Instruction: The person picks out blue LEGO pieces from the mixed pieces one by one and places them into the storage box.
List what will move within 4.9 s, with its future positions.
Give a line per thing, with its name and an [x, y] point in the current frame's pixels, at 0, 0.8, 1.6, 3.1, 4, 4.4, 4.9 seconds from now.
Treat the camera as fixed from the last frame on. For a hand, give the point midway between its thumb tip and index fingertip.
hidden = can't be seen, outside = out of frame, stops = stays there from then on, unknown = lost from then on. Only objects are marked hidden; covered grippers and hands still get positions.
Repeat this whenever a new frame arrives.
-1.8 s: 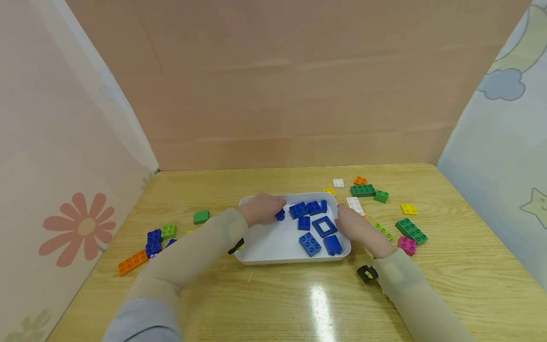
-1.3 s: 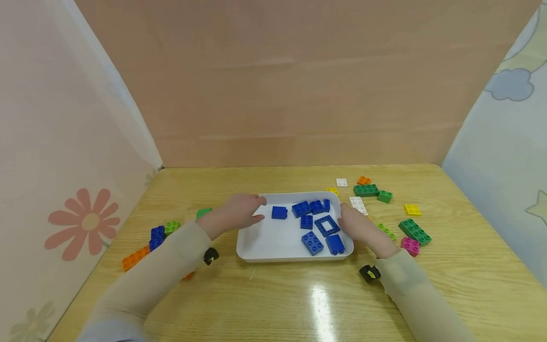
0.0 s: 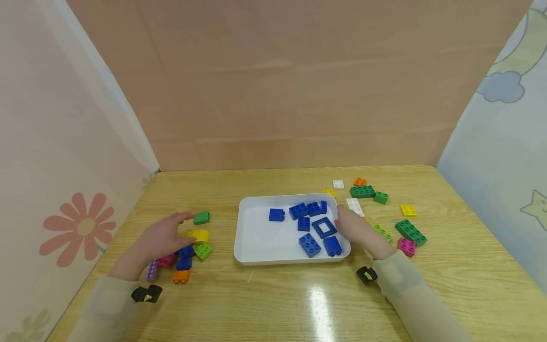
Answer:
blue square LEGO brick: [186, 252] [186, 252] [187, 249] [191, 228] [245, 202] [266, 214] [278, 225]
left hand: [195, 230] [191, 252] [190, 252] [195, 232] [252, 206] [273, 218] [284, 231]

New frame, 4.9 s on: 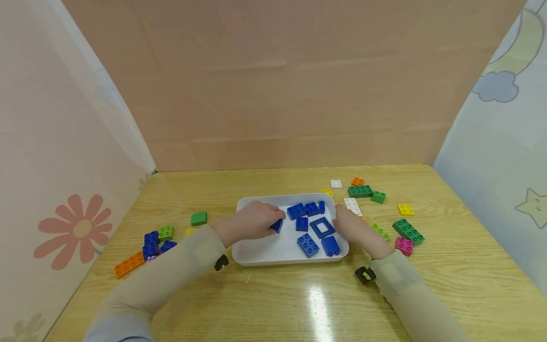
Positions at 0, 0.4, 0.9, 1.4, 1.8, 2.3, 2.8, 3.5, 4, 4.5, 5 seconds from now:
left hand: [282, 231] [284, 236] [284, 237] [284, 237] [284, 235] [266, 228] [213, 220] [174, 242] [172, 248] stops

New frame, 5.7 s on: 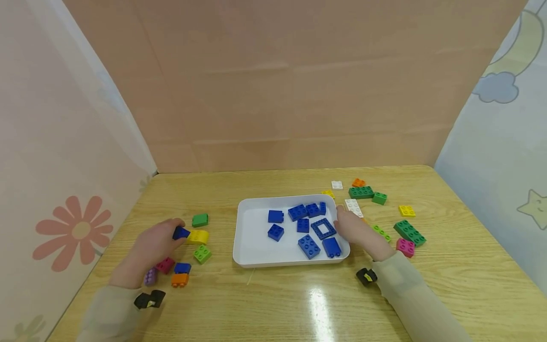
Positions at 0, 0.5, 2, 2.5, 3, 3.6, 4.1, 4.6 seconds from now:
blue square LEGO brick: [180, 233] [206, 224] [276, 240] [283, 248] stops
left hand: [185, 237] [211, 227] [284, 245] [292, 250] [292, 252] [292, 253] [285, 251] [245, 228]

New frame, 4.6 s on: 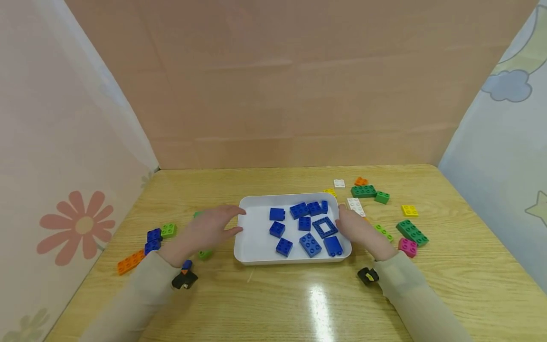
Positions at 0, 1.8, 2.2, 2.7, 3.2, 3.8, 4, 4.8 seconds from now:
blue square LEGO brick: [154, 235] hidden hidden [158, 218] [199, 206] [236, 199] [246, 198] [256, 210]

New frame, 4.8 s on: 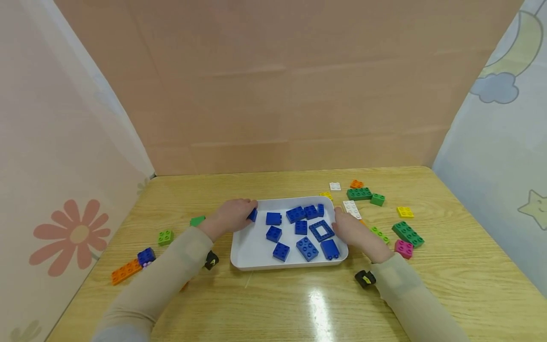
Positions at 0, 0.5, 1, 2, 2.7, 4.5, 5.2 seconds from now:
blue square LEGO brick: [146, 256] [146, 256] [146, 256] [146, 256] [146, 256] [149, 248] [174, 224]
left hand: [257, 217] [257, 220] [256, 222] [238, 217] [171, 224] [149, 251] [176, 227]

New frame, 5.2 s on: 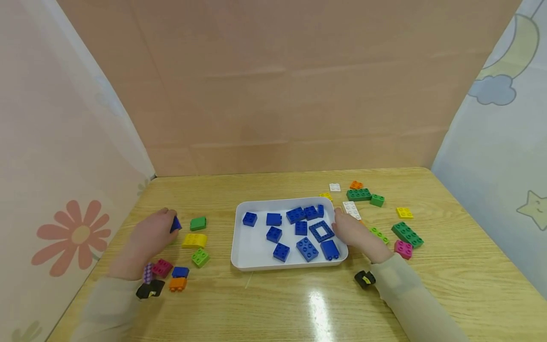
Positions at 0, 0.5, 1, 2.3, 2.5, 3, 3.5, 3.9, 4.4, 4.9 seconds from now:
blue square LEGO brick: [174, 224] [211, 216] [242, 220] [248, 232] stops
left hand: [177, 228] [214, 219] [245, 224] [251, 238] [251, 238] [252, 238] [249, 234] [234, 229] [188, 228] [178, 251]

